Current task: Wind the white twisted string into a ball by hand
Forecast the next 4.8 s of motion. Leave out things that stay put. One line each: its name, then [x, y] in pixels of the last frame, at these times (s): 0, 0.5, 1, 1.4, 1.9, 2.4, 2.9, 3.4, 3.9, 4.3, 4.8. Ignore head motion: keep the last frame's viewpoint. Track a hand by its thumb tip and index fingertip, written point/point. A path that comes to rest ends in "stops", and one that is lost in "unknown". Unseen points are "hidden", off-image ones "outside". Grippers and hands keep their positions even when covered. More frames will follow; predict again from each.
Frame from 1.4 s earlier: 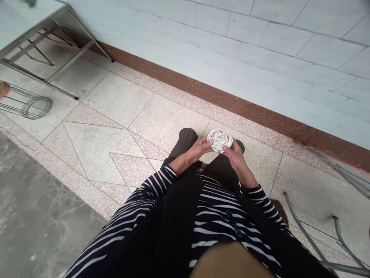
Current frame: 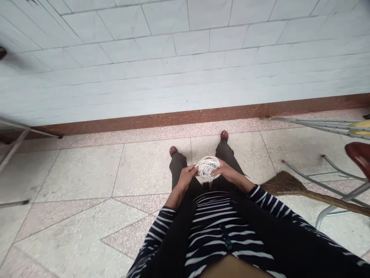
ball of white string: [208, 168] [208, 153] [200, 153] [196, 153] [196, 145] [200, 136] [204, 127] stops
small coil of white string: hidden hidden [226, 158] [222, 170] [235, 159] [219, 145] [208, 149] [215, 163] [216, 160] [219, 148] [208, 158]
left hand: [201, 166]/[201, 167] [204, 157]/[206, 152] [197, 154]/[199, 155] [192, 151]/[195, 154] [194, 143]/[197, 147] [198, 133]/[198, 137] [207, 149]/[209, 148] [210, 162]/[214, 164] [213, 156]/[218, 158] [214, 154]/[216, 158] [206, 146]/[203, 157]
right hand: [211, 176]/[207, 159] [209, 156]/[210, 144] [229, 154]/[228, 156] [216, 168]/[215, 178] [231, 157]/[229, 162] [214, 144]/[210, 150] [205, 142]/[204, 150] [222, 156]/[221, 157] [215, 162]/[214, 166] [212, 150]/[210, 150] [210, 164]/[209, 169]

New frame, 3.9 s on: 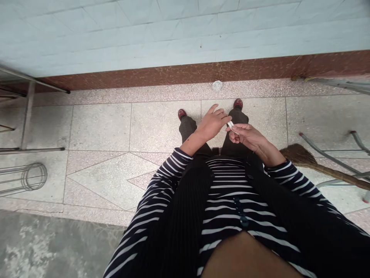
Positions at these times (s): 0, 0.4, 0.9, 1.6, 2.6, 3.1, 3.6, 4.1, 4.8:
small coil of white string: [230, 125] [236, 112] [221, 122] [227, 112] [234, 123] [222, 128] [230, 115] [222, 134] [222, 138]
left hand: [227, 121]/[232, 124] [228, 119]/[229, 123] [220, 108]/[215, 121] [227, 108]/[230, 105] [224, 124]/[223, 129] [219, 123]/[220, 127] [219, 130]/[219, 133] [217, 125]/[220, 126] [217, 128]/[219, 130]
right hand: [230, 127]/[226, 131] [230, 112]/[226, 113] [222, 129]/[220, 135] [224, 128]/[215, 112] [238, 141]/[223, 119] [223, 150]/[217, 133] [223, 139]/[222, 107] [228, 156]/[213, 137] [224, 154]/[215, 143]

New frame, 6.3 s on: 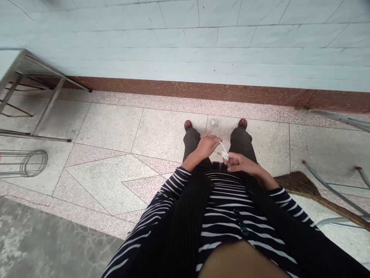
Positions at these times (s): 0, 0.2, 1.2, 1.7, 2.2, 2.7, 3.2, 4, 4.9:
small coil of white string: [225, 154] [236, 136] [229, 146] [230, 147] [223, 156] [230, 141] [242, 134] [232, 141] [227, 146]
left hand: [219, 142]/[221, 143] [224, 148]/[225, 150] [223, 147]/[225, 149] [221, 146]/[224, 149] [219, 145]/[222, 147] [221, 150]/[223, 151] [224, 150]/[225, 151] [224, 145]/[225, 149] [221, 143]/[222, 144]
right hand: [226, 171]/[219, 159] [233, 156]/[228, 135] [226, 163]/[226, 152] [230, 169]/[222, 153] [225, 176]/[220, 166] [225, 159]/[224, 147] [240, 156]/[233, 128] [234, 154]/[225, 140] [226, 160]/[225, 151]

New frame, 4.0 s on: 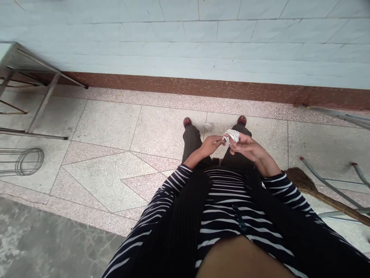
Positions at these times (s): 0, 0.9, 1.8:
small coil of white string: [232, 137] [226, 142] [231, 141]
right hand: [234, 149]/[225, 136] [226, 156]/[224, 148] [228, 158]/[228, 149]

